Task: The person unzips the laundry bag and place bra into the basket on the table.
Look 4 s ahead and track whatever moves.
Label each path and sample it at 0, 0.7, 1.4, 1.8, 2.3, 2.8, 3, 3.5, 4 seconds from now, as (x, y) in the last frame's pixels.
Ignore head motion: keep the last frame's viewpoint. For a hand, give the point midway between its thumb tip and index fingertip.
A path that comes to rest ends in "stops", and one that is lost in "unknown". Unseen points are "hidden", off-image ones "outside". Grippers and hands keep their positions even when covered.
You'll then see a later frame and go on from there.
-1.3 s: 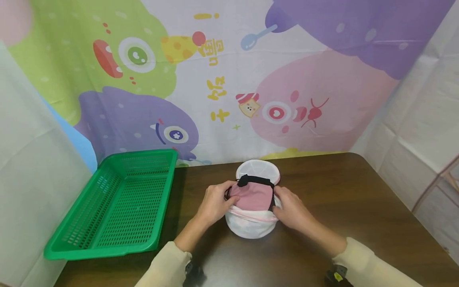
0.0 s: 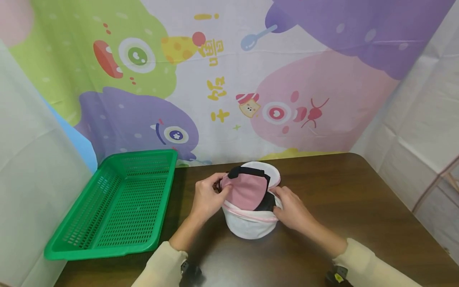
pink bra with black trim: (246, 189) (241, 187) (236, 182) (235, 184) (231, 191) (225, 188) (225, 188) (220, 187) (210, 188)
left hand: (227, 179) (223, 177) (218, 174) (217, 177) (213, 181) (208, 180) (206, 180) (204, 180) (195, 180)

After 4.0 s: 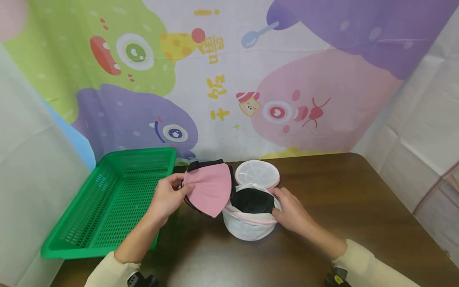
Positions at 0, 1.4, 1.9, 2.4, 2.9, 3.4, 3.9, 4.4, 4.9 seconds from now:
pink bra with black trim: (209, 187) (183, 182) (176, 176) (170, 171) (162, 164) (155, 160) (147, 162) (142, 164) (138, 167)
left hand: (194, 179) (167, 176) (159, 171) (155, 166) (147, 161) (139, 159) (134, 160) (129, 163) (123, 166)

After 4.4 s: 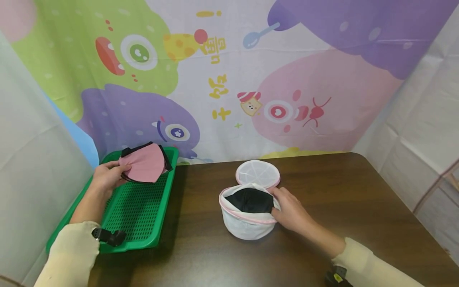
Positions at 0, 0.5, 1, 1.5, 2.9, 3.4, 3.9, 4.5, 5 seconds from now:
pink bra with black trim: (145, 163) (140, 166) (140, 166) (144, 169) (142, 183) (141, 185) stops
left hand: (132, 162) (126, 165) (125, 167) (128, 168) (131, 175) (129, 177) (129, 177) (133, 172) (136, 168)

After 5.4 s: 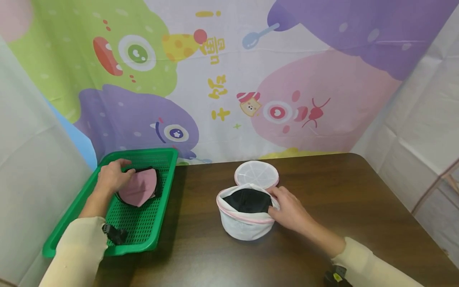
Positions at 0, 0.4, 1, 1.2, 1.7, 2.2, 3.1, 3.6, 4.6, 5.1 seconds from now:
left hand: (135, 164) (136, 163) (147, 162) (151, 162) (164, 165) (175, 167) (188, 169) (197, 173) (212, 179) (217, 184)

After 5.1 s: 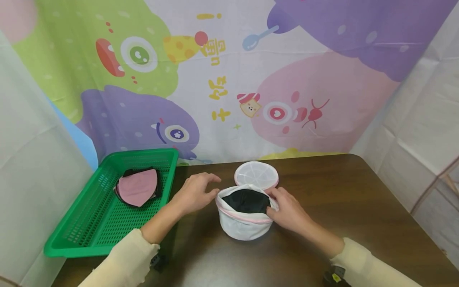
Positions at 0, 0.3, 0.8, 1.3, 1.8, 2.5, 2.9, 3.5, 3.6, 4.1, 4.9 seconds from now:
left hand: (217, 184) (220, 185) (225, 189) (230, 196) (233, 202) (234, 206) (232, 204) (228, 198) stops

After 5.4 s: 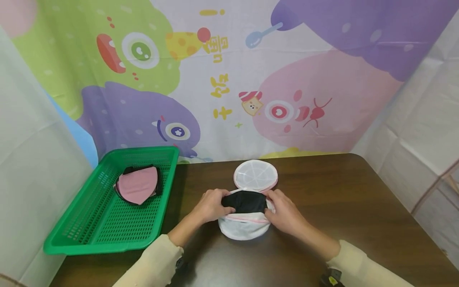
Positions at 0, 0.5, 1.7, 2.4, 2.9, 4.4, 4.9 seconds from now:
left hand: (231, 199) (231, 201) (229, 201) (228, 199) (222, 195) (236, 197) (232, 195)

